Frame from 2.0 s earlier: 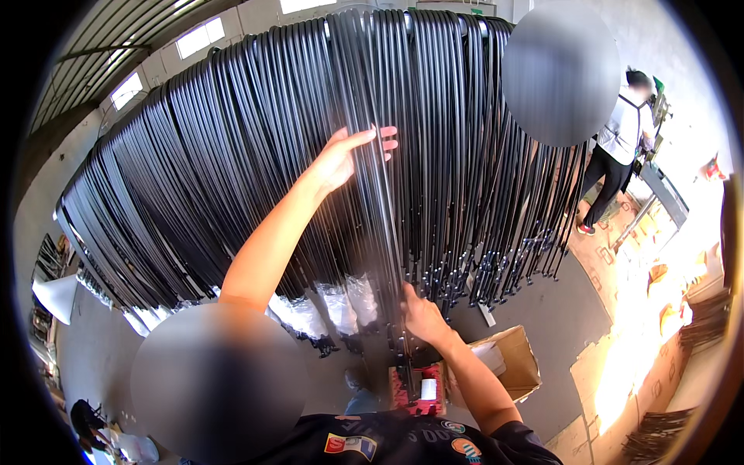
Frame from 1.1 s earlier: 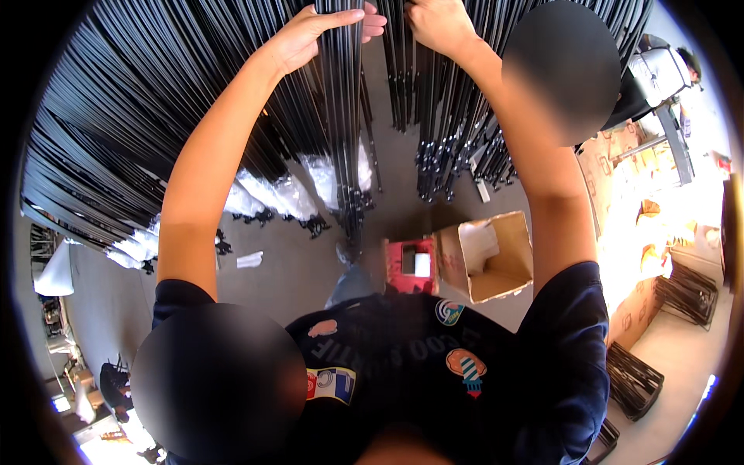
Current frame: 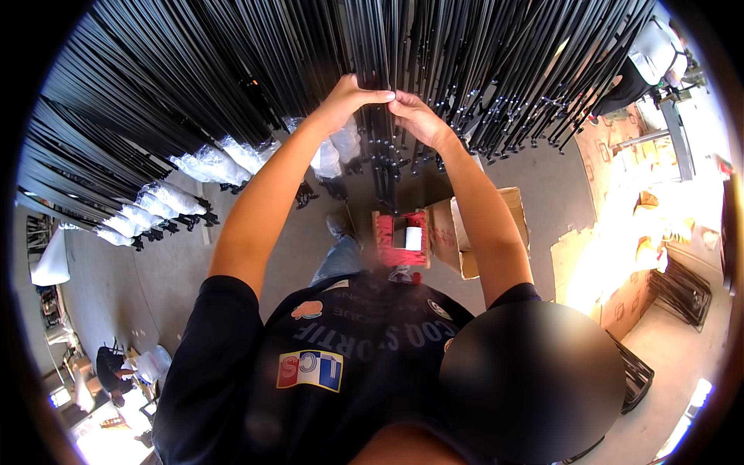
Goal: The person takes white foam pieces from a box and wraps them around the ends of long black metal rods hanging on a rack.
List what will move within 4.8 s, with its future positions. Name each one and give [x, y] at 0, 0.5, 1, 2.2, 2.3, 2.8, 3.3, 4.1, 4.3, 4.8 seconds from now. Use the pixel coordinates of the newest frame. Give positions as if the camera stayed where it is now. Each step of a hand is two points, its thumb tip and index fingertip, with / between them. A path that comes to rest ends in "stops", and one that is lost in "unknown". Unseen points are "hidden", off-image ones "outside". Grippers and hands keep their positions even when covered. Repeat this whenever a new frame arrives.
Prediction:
bundle of black metal rods: [372, 58] [362, 80] [360, 46] [387, 49] [385, 51] [372, 33] [362, 72] [371, 87] [368, 89] [382, 90]
left hand: [391, 95]/[388, 90] [374, 122]/[377, 114] [374, 113]/[377, 106] [433, 117]/[429, 109] [431, 118]/[428, 112] [401, 117]/[403, 115] [394, 130]/[395, 131] [394, 162]/[394, 160] [389, 167]/[394, 154] [403, 164]/[411, 152]
right hand: [388, 100]/[377, 98] [388, 147]/[374, 141] [375, 153]/[373, 151] [429, 158]/[427, 166] [428, 160]/[429, 169] [422, 160]/[422, 164] [410, 153]/[412, 157] [416, 172]/[412, 172] [412, 169]/[409, 171] [402, 176]/[397, 160]

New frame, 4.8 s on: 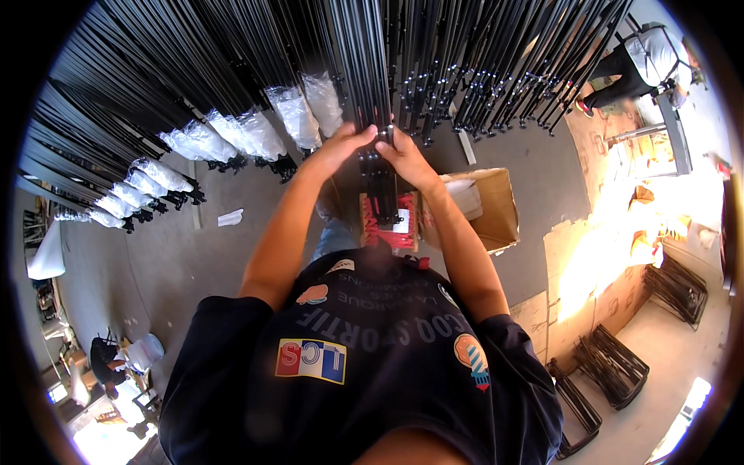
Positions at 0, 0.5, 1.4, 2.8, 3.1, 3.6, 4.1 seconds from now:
bundle of black metal rods: [367, 70] [327, 55] [362, 73] [267, 48] stops
white foam sheet: hidden hidden hidden hidden [450, 202] [445, 208] [470, 212]
left hand: [378, 128]/[387, 118] [372, 110]/[382, 105] [372, 102]/[375, 95] [376, 146]/[363, 126] [449, 231]/[455, 228] [449, 208]/[449, 206] [456, 240]/[472, 216]
right hand: [378, 142]/[373, 127] [363, 148]/[375, 141] [377, 132]/[374, 127] [456, 205]/[452, 201] [443, 218]/[442, 215] [426, 210]/[428, 208] [485, 232]/[483, 227]

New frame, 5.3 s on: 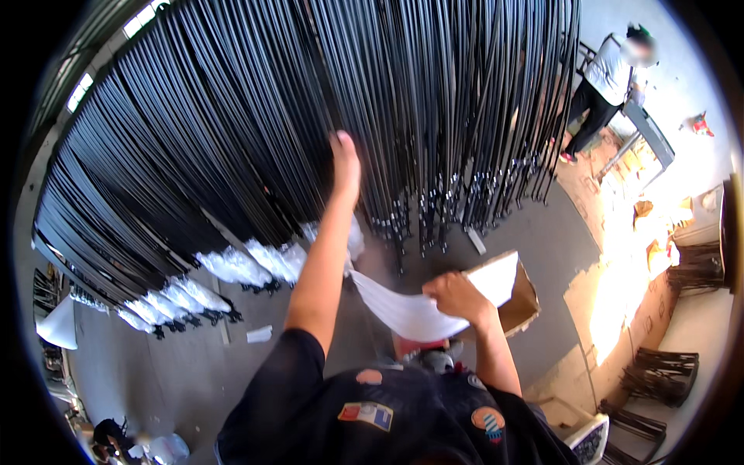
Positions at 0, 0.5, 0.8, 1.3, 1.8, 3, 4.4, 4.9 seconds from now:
bundle of black metal rods: [363, 116] [376, 154] [380, 157] [374, 172] [366, 174] [339, 117] [335, 123] [313, 113]
white foam sheet: [428, 307] [439, 305] [424, 282] [412, 279] [410, 273] [422, 269] [382, 267] [357, 182]
single bent black metal rod: hidden hidden hidden hidden hidden hidden [373, 122] [372, 43]
left hand: [343, 133]/[332, 131] [361, 149]/[364, 150] [375, 172]/[375, 173] [380, 197]/[375, 198] [377, 199]/[379, 196] [366, 217]/[372, 202] [366, 223]/[367, 207] [355, 219]/[357, 204]
right hand: [439, 299]/[431, 298] [431, 284]/[430, 280] [423, 258]/[423, 256] [412, 267]/[414, 266] [414, 261]/[415, 259] [428, 212]/[419, 207] [389, 191]/[394, 194] [370, 69]/[376, 81]

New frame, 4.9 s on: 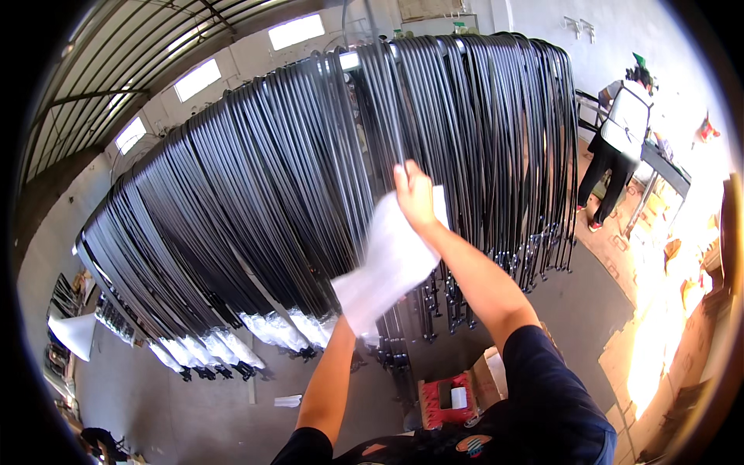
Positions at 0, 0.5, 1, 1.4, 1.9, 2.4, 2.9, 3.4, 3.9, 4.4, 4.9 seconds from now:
bundle of black metal rods: [355, 203] [376, 231] [384, 220] [382, 199] [391, 197] [391, 193] [383, 196] [378, 201] [388, 196] [397, 199] [394, 207]
white foam sheet: [389, 262] [341, 161] [356, 116] [335, 35] [359, 11] [389, 2] [297, 25] outside [341, 6] [318, 16] [339, 53]
single bent black metal rod: [399, 145] [403, 56] [424, 10] outside [418, 49] [388, 61] [371, 49] [424, 16] [410, 42] [409, 50] [421, 121]
left hand: [388, 293]/[390, 280] [398, 293]/[402, 283] [409, 290]/[412, 280] [412, 286]/[414, 277] [425, 282]/[425, 273] [431, 278]/[431, 266] [409, 285]/[411, 269] [409, 286]/[410, 273] [424, 285]/[422, 276] [438, 280]/[435, 272] [430, 283]/[428, 274]
right hand: [398, 168]/[404, 177] [398, 70]/[403, 87] [413, 13]/[414, 36] outside outside outside outside unknown

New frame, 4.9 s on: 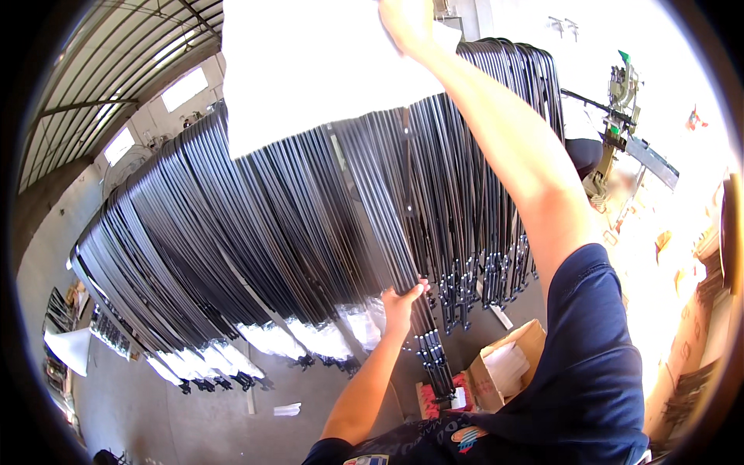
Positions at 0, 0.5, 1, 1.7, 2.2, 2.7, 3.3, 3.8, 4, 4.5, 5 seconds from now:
bundle of black metal rods: [381, 215] [353, 202] [368, 214] [367, 243] [385, 298] [393, 315] [395, 310] [399, 305] stops
white foam sheet: [325, 64] [390, 265] [397, 317] [409, 327] [443, 402] [419, 390] [424, 383] [421, 361] stops
single bent black metal rod: [407, 130] [392, 152] [402, 190] [409, 221] hidden hidden hidden hidden hidden hidden hidden
left hand: [421, 287]/[418, 279] [379, 292]/[379, 286] [396, 292]/[395, 284] [392, 291]/[390, 282] [397, 326]/[409, 321] [397, 361]/[413, 336] [393, 375]/[405, 338] [389, 357]/[405, 341] [393, 349]/[407, 330] [384, 342]/[401, 326] [376, 336]/[399, 325]
right hand: outside [406, 193]/[412, 202] [417, 252]/[425, 258] [428, 280]/[437, 272] [429, 384]/[431, 377] [419, 371]/[423, 367] [415, 354]/[420, 352] [424, 341]/[423, 335] [426, 332]/[427, 330] stops

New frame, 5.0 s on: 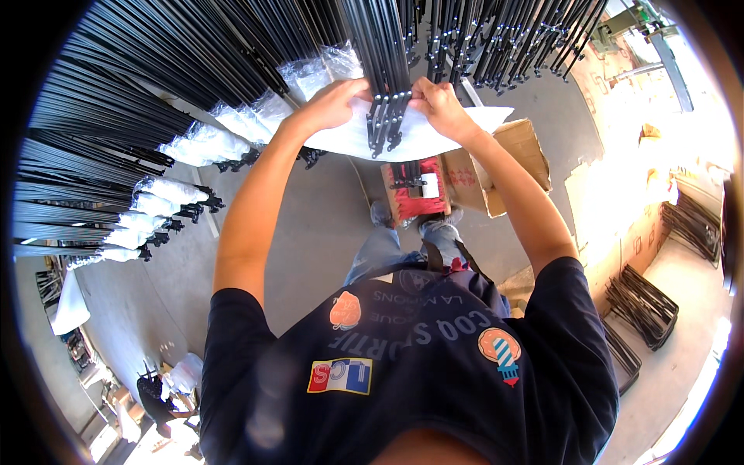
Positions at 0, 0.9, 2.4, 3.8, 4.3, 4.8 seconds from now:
bundle of black metal rods: [381, 56] [382, 45] [366, 46] [369, 38] [376, 33] [371, 42]
white foam sheet: [407, 134] [422, 124] [434, 117] [434, 110] [445, 100] [394, 125]
left hand: [342, 105]/[376, 90] [372, 120]/[385, 90] [406, 117]/[392, 98] [394, 143]/[385, 95] stops
right hand: [410, 103]/[419, 98] [423, 95]/[414, 91] [422, 143]/[419, 133] [425, 136]/[412, 140] [417, 137]/[416, 141] [405, 141]/[398, 107]

